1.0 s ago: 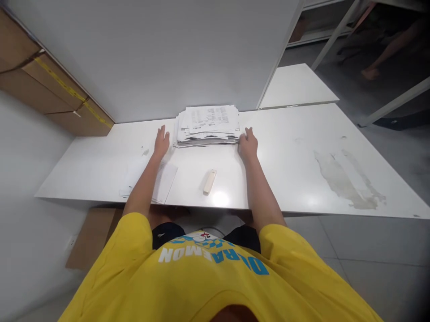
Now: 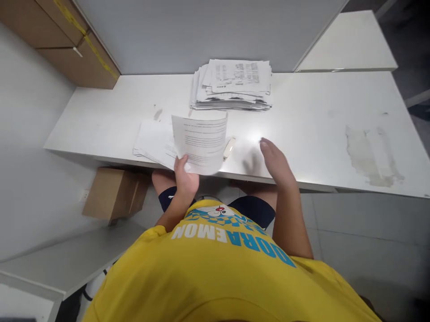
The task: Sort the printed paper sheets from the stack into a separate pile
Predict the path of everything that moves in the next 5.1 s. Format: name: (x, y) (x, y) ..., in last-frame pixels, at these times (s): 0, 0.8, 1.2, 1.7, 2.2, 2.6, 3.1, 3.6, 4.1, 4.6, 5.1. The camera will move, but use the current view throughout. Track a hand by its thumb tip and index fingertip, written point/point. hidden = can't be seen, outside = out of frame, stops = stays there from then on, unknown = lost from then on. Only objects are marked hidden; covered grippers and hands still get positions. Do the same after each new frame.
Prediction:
cream stapler: (230, 148) (230, 148) (230, 148) (230, 148) (233, 139) (234, 138) (236, 138) (232, 143) stops
sheet with printed paragraphs: (200, 143) (238, 181) (238, 178) (245, 171) (250, 168) (253, 168) (255, 167) (320, 80) (234, 68) (240, 73) (240, 73)
left hand: (184, 156)/(189, 142) (205, 161)/(204, 148) (219, 145)/(217, 131) (219, 149)/(214, 135) (232, 144)/(229, 132) (232, 146)/(228, 134) (233, 147)/(230, 135) (231, 149)/(227, 138) (228, 148)/(229, 142) (220, 142)/(215, 127) (186, 145)/(185, 133)
right hand: (261, 143)/(260, 139) (252, 183)/(252, 179) (253, 178)/(254, 175) (259, 174)/(259, 171) (264, 171)/(259, 169) (268, 171)/(261, 169) (268, 170)/(261, 171) (336, 94)/(333, 93) (253, 67)/(255, 65) unknown

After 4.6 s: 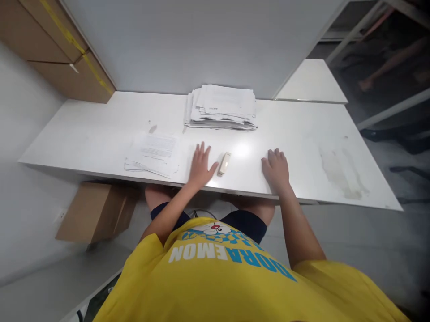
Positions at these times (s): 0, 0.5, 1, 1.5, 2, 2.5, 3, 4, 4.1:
sheet with faint print: (155, 152) (162, 151) (213, 168) (234, 203) (233, 199) (241, 190) (245, 183) (245, 186) (248, 186)
left hand: (215, 160)/(210, 145) (181, 161)/(180, 150) (192, 173)/(189, 161) (205, 196)/(201, 187) (207, 197)/(201, 184) (214, 190)/(210, 178) (218, 178)/(221, 163) (215, 185)/(223, 168) (215, 186)/(223, 167)

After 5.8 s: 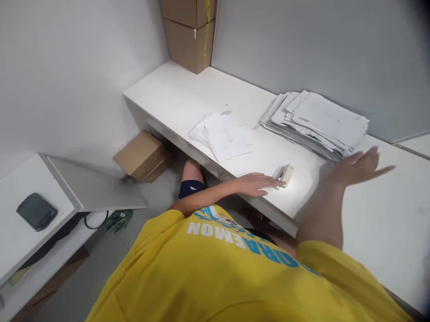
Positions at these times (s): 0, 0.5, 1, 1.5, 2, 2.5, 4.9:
sheet with a thick black stripe: (228, 138) (226, 134) (236, 133) (285, 188) (289, 206) (302, 203) (343, 110)
left hand: (266, 193)/(284, 185) (231, 155)/(231, 141) (234, 148)/(240, 145) (239, 180)/(246, 180) (256, 188)/(258, 188) (257, 196)/(264, 198) (274, 95)/(264, 76)

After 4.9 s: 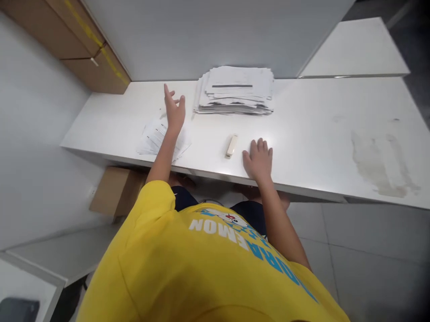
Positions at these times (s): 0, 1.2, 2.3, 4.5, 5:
sheet with a printed table: (165, 140) (233, 178) (249, 165) hidden (232, 87)
left hand: (184, 93)/(169, 82) (212, 172)/(213, 175) (228, 167)/(229, 151) (215, 157)/(222, 152) (215, 157)/(223, 155)

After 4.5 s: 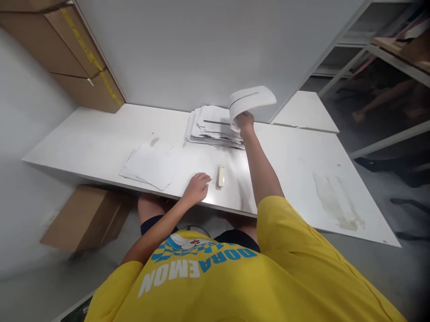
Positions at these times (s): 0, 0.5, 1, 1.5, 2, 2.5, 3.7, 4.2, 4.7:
blank white sheet: (150, 165) (150, 165) (150, 165) (154, 167) (191, 192) (215, 192) (231, 196) (230, 196) (227, 194)
left hand: (207, 185)/(213, 180) (207, 185)/(214, 183) (178, 184)/(183, 179) (161, 193)/(165, 187) (172, 193)/(174, 195) (192, 202)/(188, 202) (210, 203)/(201, 201) (208, 204)/(201, 202) (201, 202)/(195, 197)

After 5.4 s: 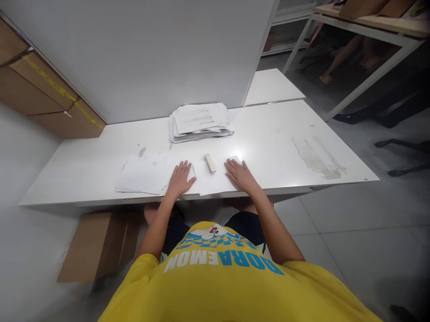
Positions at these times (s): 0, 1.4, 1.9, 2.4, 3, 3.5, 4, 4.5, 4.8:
blank white sheet: (216, 176) (213, 180) (213, 188) (230, 91) (190, 127) stops
left hand: (195, 177)/(191, 164) (192, 177)/(189, 164) (179, 211)/(178, 199) (158, 210)/(146, 211) stops
right hand: (227, 173)/(224, 164) (210, 181)/(210, 167) (229, 194)/(219, 186) (234, 127)/(232, 106) (195, 139)/(191, 130) (159, 198)/(158, 185) (162, 191)/(161, 188) (163, 188)/(164, 192) (162, 189)/(161, 191)

